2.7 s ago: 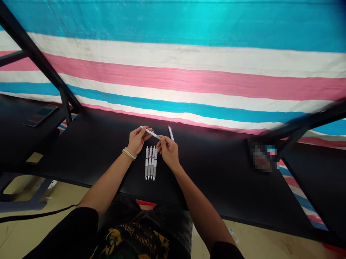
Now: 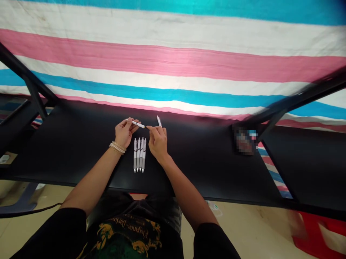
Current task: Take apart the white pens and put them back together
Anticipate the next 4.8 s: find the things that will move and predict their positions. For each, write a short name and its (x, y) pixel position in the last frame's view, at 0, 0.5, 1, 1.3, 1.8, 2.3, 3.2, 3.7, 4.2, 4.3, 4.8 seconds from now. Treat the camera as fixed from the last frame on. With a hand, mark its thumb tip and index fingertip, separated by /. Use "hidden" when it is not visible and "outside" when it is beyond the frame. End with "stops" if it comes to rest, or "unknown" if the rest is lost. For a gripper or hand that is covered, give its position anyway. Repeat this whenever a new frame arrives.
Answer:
white pen with grey grip: (141, 126) (143, 127) (142, 127) (142, 127) (143, 127) (142, 128) (126, 133) (124, 133) (126, 135) (127, 135) (149, 130)
left hand: (132, 118)/(133, 120) (133, 118)/(135, 121) (131, 117)/(133, 120) (131, 117)/(132, 120) (130, 117)/(132, 120) (131, 117)/(132, 120) (120, 117)/(122, 120) (116, 116)/(125, 117) (121, 118)/(127, 118) (121, 117)/(127, 119) (131, 119)/(135, 118)
right hand: (151, 131)/(146, 127) (151, 132)/(148, 127) (148, 133)/(147, 128) (148, 131)/(149, 125) (147, 133)/(147, 126) (148, 132)/(145, 130) (144, 134)/(144, 135) (147, 133)/(146, 136) (146, 133)/(145, 134) (142, 138)/(143, 131) (150, 140)/(146, 138)

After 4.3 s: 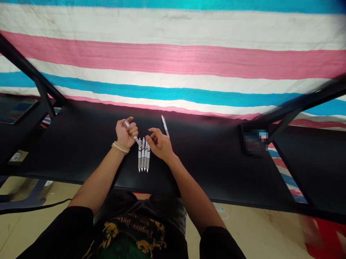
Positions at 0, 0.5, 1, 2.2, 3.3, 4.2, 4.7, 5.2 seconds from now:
white pen with grey grip: (134, 135) (155, 130) (161, 123) stops
white pen with grey grip: (143, 155) (143, 155) (143, 155) (152, 144) (151, 127) (150, 127) (142, 121) (150, 127)
left hand: (126, 117)/(132, 119) (136, 118)/(140, 117) (137, 122)/(136, 121) (145, 123)/(147, 123) (140, 119)/(142, 120) (140, 118)/(141, 120) (133, 116)/(135, 117) (140, 118)/(142, 120)
right hand: (147, 137)/(148, 131) (154, 140)/(151, 138) (174, 135)/(176, 130) (154, 151)/(155, 150) (156, 131)/(156, 124) (157, 130)/(154, 129) (164, 128)/(159, 125) (158, 132)/(154, 126)

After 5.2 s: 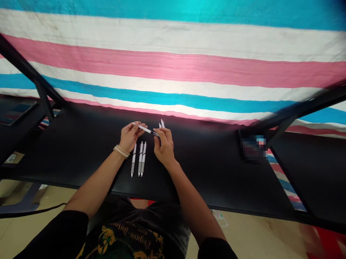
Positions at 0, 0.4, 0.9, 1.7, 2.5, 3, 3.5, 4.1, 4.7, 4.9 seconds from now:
white pen with grey grip: (148, 131) (148, 131) (146, 132) (145, 133) (133, 135) (132, 135) (132, 136) (131, 137) (127, 139) (127, 138)
left hand: (138, 122)/(140, 123) (138, 122)/(140, 123) (138, 122)/(140, 123) (137, 120)/(139, 123) (125, 122)/(127, 125) (124, 121)/(128, 123) (124, 121)/(129, 122) (124, 122)/(128, 122) (123, 121)/(127, 123) (120, 120)/(128, 122)
right hand: (157, 136)/(153, 130) (155, 136)/(160, 128) (155, 136)/(158, 129) (153, 137)/(150, 136) unknown

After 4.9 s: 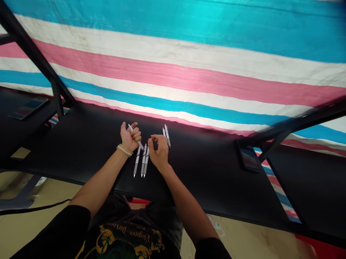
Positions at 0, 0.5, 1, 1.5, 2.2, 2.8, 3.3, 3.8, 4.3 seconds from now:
white pen with grey grip: (137, 138) (143, 136) (161, 137) (159, 131) stops
white pen with grey grip: (146, 161) (146, 161) (146, 161) (146, 161) (152, 144) (154, 136) stops
left hand: (127, 121)/(135, 124) (134, 120)/(142, 127) (133, 120)/(142, 120) (135, 123)/(140, 125) (149, 128)/(151, 128) (145, 125)/(145, 127) stops
right hand: (151, 140)/(151, 137) (145, 147)/(145, 141) (161, 143)/(159, 141) (147, 160)/(146, 160) (152, 146)/(150, 142) (157, 139)/(154, 135) (157, 138)/(155, 135) (160, 141)/(153, 136) (159, 137)/(156, 135)

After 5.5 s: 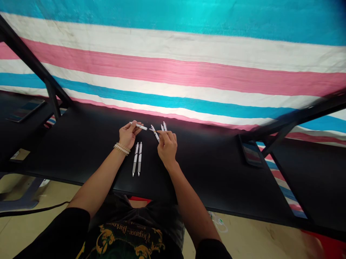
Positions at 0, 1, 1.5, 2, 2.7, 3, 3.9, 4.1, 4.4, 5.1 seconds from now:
white pen with grey grip: (144, 128) (150, 133) (148, 133) (147, 134) (134, 139) (133, 140) (150, 139) (151, 138) (149, 132) (149, 132)
white pen with grey grip: (139, 159) (139, 159) (139, 159) (139, 159) (139, 159) (139, 159) (139, 159) (139, 159) (139, 159) (149, 141)
left hand: (136, 121)/(137, 123) (142, 123)/(143, 125) (141, 123)/(142, 125) (140, 123)/(142, 125) (130, 122)/(131, 125) (130, 123)/(132, 123) (133, 120)/(138, 121) (134, 121)/(134, 128) (135, 120)/(137, 129) (147, 126)/(150, 128)
right hand: (162, 135)/(157, 131) (155, 137)/(157, 130) (157, 136)/(160, 132) (155, 137)/(156, 132) (153, 138)/(154, 134) (152, 139)/(153, 135) (153, 146)/(150, 145) (154, 144)/(155, 145) (142, 163)/(140, 161) (149, 143)/(150, 139)

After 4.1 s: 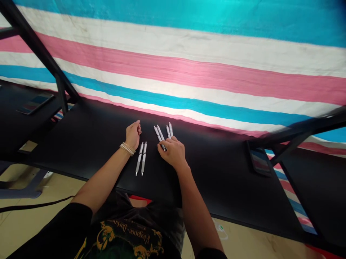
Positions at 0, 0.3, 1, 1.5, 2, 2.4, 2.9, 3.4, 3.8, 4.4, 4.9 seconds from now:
white pen with grey grip: (144, 158) (144, 159) (154, 141) (156, 135) (155, 134) (155, 133) (155, 133) (155, 134) (146, 126) (156, 135) (155, 134)
left hand: (139, 120)/(140, 127) (141, 119)/(143, 128) (153, 126)/(155, 127) (146, 121)/(148, 121) (145, 121)/(146, 121) (144, 120)/(145, 122) (144, 121)/(146, 121) (145, 121)/(146, 122) (137, 118)/(139, 120) (147, 122)/(148, 123) (145, 121)/(146, 123)
right hand: (159, 144)/(159, 145) (145, 163)/(144, 161) (154, 143)/(155, 139) (160, 136)/(156, 144) (160, 136)/(157, 136) (160, 136)/(158, 134) (160, 137)/(158, 135) (157, 139)/(159, 131) (168, 136)/(164, 131) (162, 139)/(160, 134) (161, 138)/(163, 133)

